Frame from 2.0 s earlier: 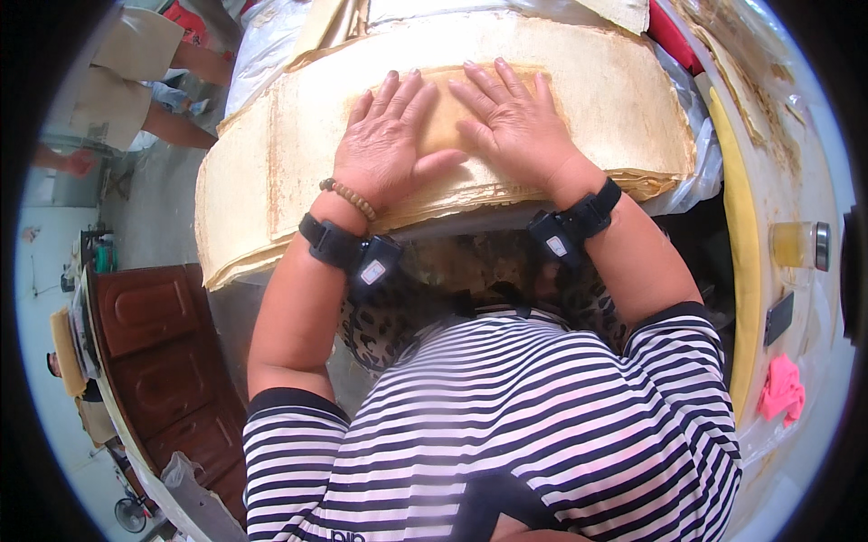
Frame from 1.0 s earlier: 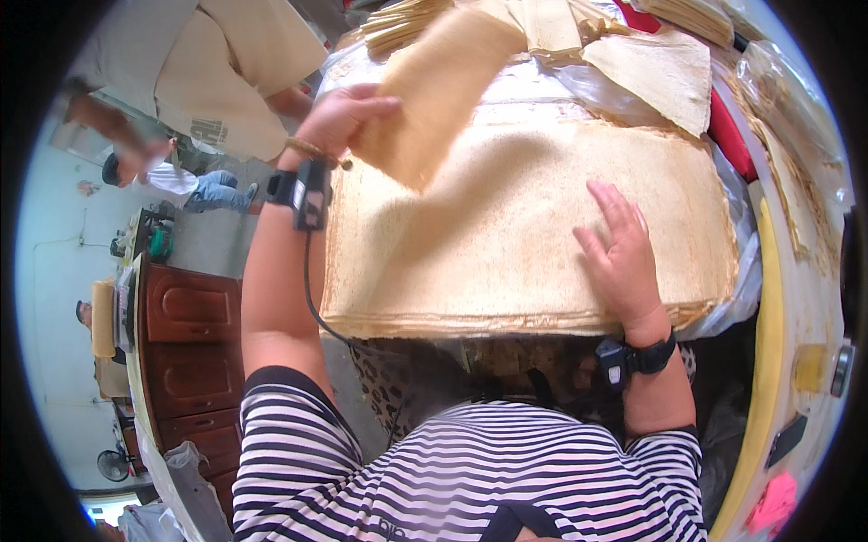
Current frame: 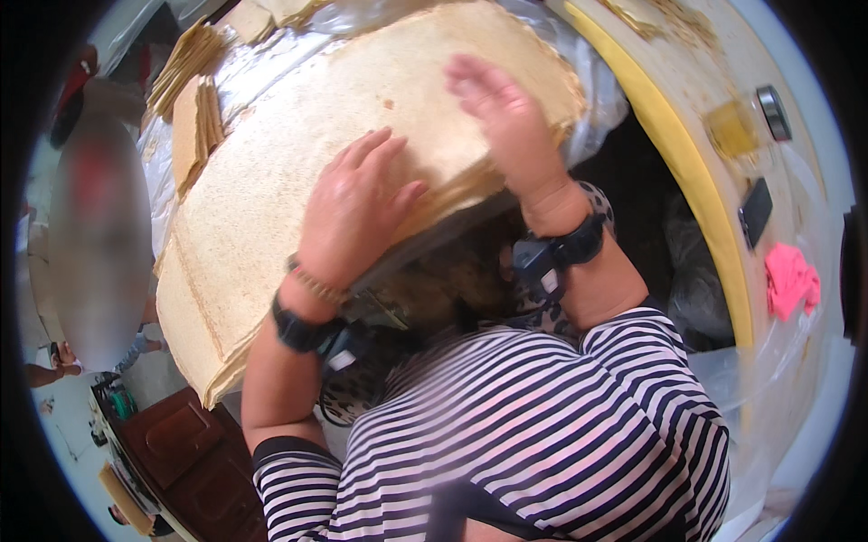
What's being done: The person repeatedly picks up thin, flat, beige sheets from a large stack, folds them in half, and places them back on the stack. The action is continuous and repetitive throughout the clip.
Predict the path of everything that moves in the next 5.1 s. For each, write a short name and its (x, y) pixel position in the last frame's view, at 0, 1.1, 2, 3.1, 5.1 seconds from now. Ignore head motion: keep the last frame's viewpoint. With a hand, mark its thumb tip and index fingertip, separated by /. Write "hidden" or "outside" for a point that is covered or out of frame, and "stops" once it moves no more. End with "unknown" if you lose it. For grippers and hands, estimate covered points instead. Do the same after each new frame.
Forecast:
thin beige sheet: (346, 135) (394, 117) (375, 86) (424, 23) (303, 111)
left hand: (404, 176)/(395, 138) (525, 129)/(507, 127) (492, 84)/(489, 93) (493, 35)/(487, 48) (199, 279)/(215, 247)
right hand: (473, 88)/(463, 66) (586, 115)/(562, 117) (491, 126)/(494, 124) (458, 65)/(465, 33) unknown

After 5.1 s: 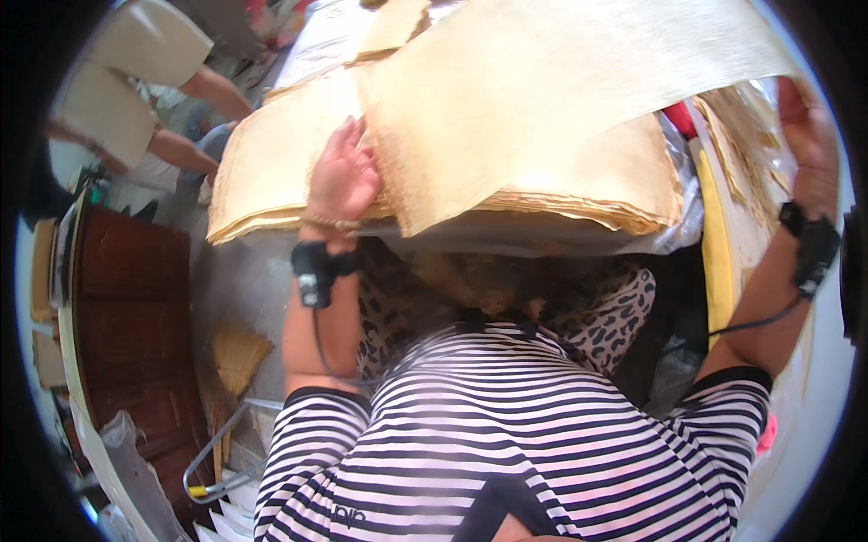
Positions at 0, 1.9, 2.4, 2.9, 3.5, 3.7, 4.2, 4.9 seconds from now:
thin beige sheet: (522, 88) (462, 139) (428, 133) (412, 141) (404, 137) (394, 126) (461, 134) (443, 125)
left hand: (354, 118)/(380, 112) (397, 197)/(404, 204) (361, 210)/(391, 206) (345, 186)/(370, 201) (319, 161)/(328, 169) (302, 84)/(302, 85) (397, 195)/(422, 182) (365, 174)/(371, 162)

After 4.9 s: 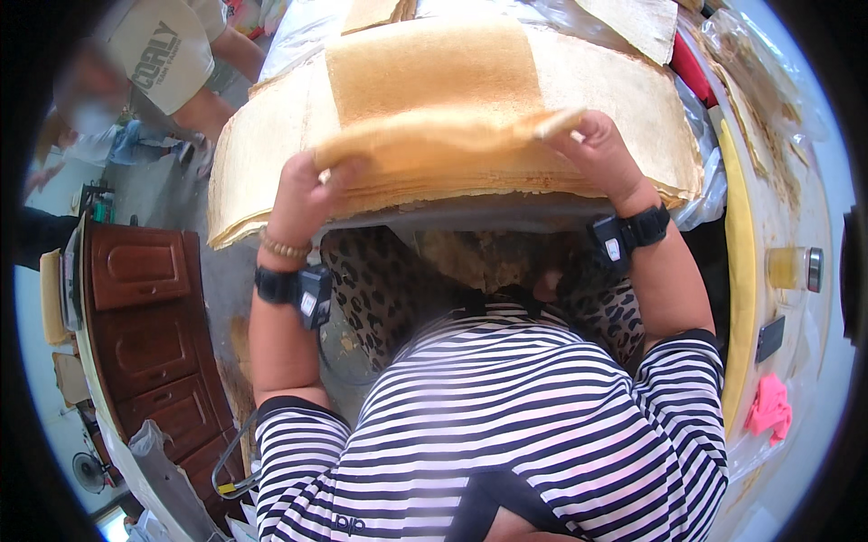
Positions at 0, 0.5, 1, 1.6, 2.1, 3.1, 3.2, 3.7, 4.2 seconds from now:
thin beige sheet: (437, 102) (445, 129) (441, 99) (447, 91) (444, 86) (439, 103) (439, 101) (437, 106) (446, 103)
left hand: (357, 163)/(363, 148) (374, 207)/(387, 187) (369, 120)/(370, 115) (367, 112)/(360, 116) (428, 129)/(408, 65) (345, 107)/(347, 95) (350, 99)/(348, 94) (370, 90)/(345, 102) (431, 138)/(415, 89)
right hand: (536, 136)/(525, 129) (462, 132)/(435, 136) (538, 76)/(513, 86) (542, 109)/(558, 80) (451, 168)/(445, 117) (536, 82)/(532, 86) (534, 82)/(533, 89) (440, 134)/(443, 83) (449, 147)/(459, 88)

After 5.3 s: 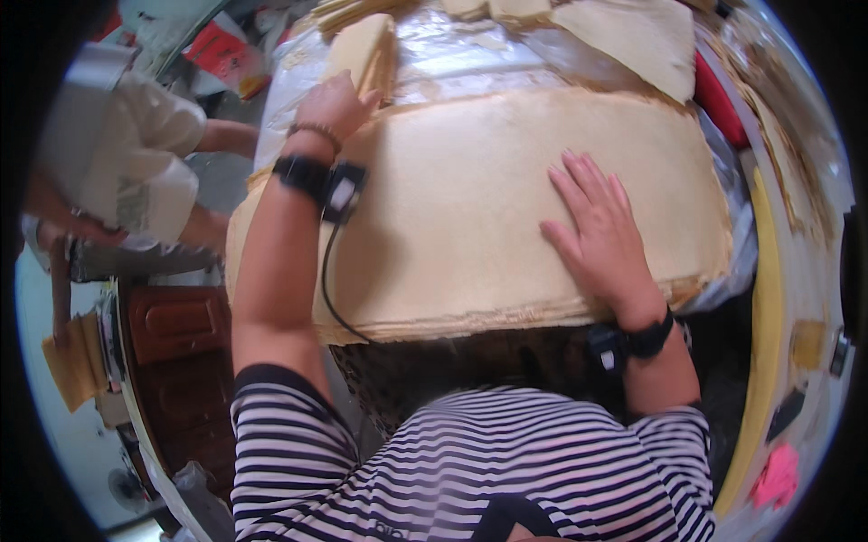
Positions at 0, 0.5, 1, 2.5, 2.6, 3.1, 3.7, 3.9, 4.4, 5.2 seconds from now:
thin beige sheet: (355, 57) (344, 75) stops
thin beige sheet: (495, 203) (495, 203) (548, 178) (646, 105) (684, 87) (366, 165) (339, 214) (344, 220) (330, 215) (225, 192)
left hand: (377, 92)/(347, 86) (562, 281)/(566, 241) (661, 241)/(651, 216) (680, 169)/(655, 158) (669, 124)/(632, 126) (279, 245)/(289, 231) (262, 303)/(281, 305) (324, 330)/(275, 295) (402, 271)/(358, 235) (146, 250)/(158, 234)
right hand: (547, 222)/(555, 170) (713, 284)/(703, 259) (720, 252)/(707, 228) (629, 141)/(637, 126) (626, 149)/(641, 126) (544, 206)/(535, 177) (397, 218)/(433, 201) (400, 226)/(425, 214) (411, 165)/(398, 191) (395, 254)/(393, 200)

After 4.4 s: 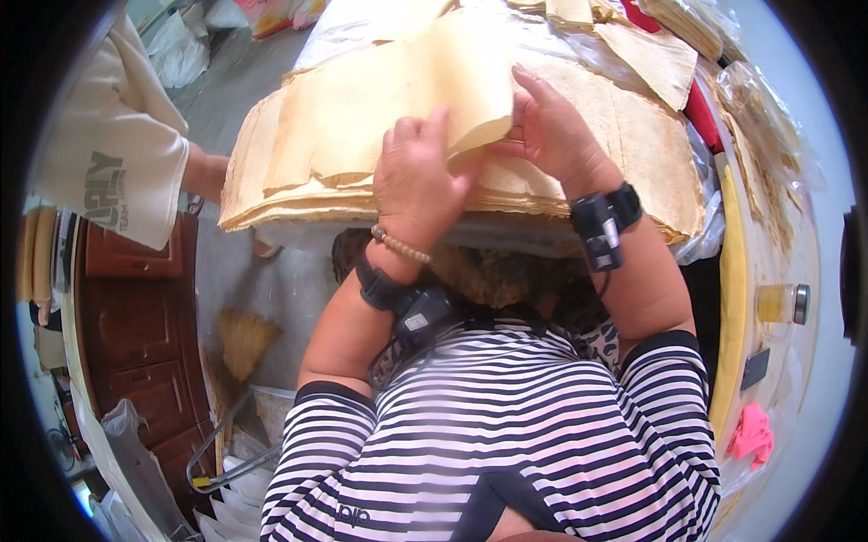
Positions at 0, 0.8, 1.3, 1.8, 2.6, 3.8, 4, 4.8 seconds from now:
thin beige sheet: (393, 106) (286, 60) (170, 23) (512, 71) (503, 182) (436, 124) (434, 115) (455, 117)
left hand: (466, 157)/(441, 112) (203, 62)/(212, 62) unknown
right hand: (510, 71)/(479, 94) (453, 148)/(457, 109) (456, 148)/(459, 111) (619, 175)/(553, 157) (578, 237)/(551, 239) (492, 152)/(478, 114) (522, 138)/(500, 117) (523, 107)/(531, 119)

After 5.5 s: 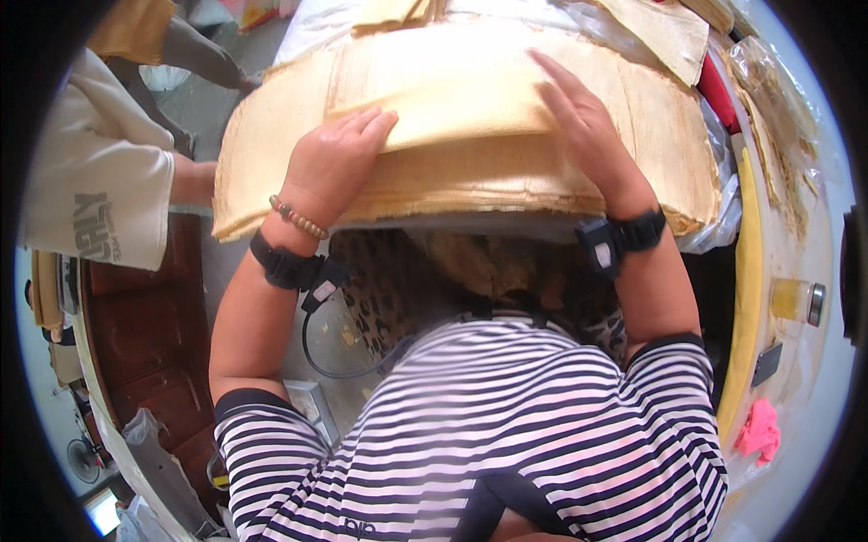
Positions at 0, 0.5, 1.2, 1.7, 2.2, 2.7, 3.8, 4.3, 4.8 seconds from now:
thin beige sheet: (448, 108) outside outside stops
large beige sheet: hidden outside outside outside (435, 103) (437, 101) (482, 110) (500, 112) (492, 104)
left hand: (367, 138)/(396, 104) outside (606, 160)/(611, 148) (617, 200)/(624, 187) (449, 148)/(446, 135) (453, 152)/(469, 120) (499, 199)/(482, 131) (511, 191)/(508, 144) (625, 185)/(612, 155)
right hand: (543, 91)/(532, 60) (567, 136)/(572, 99) (696, 209)/(681, 188) (683, 217)/(675, 204) (671, 218)/(665, 202) (569, 209)/(586, 159) (655, 200)/(642, 190) (651, 200)/(646, 178) (651, 184)/(642, 171)

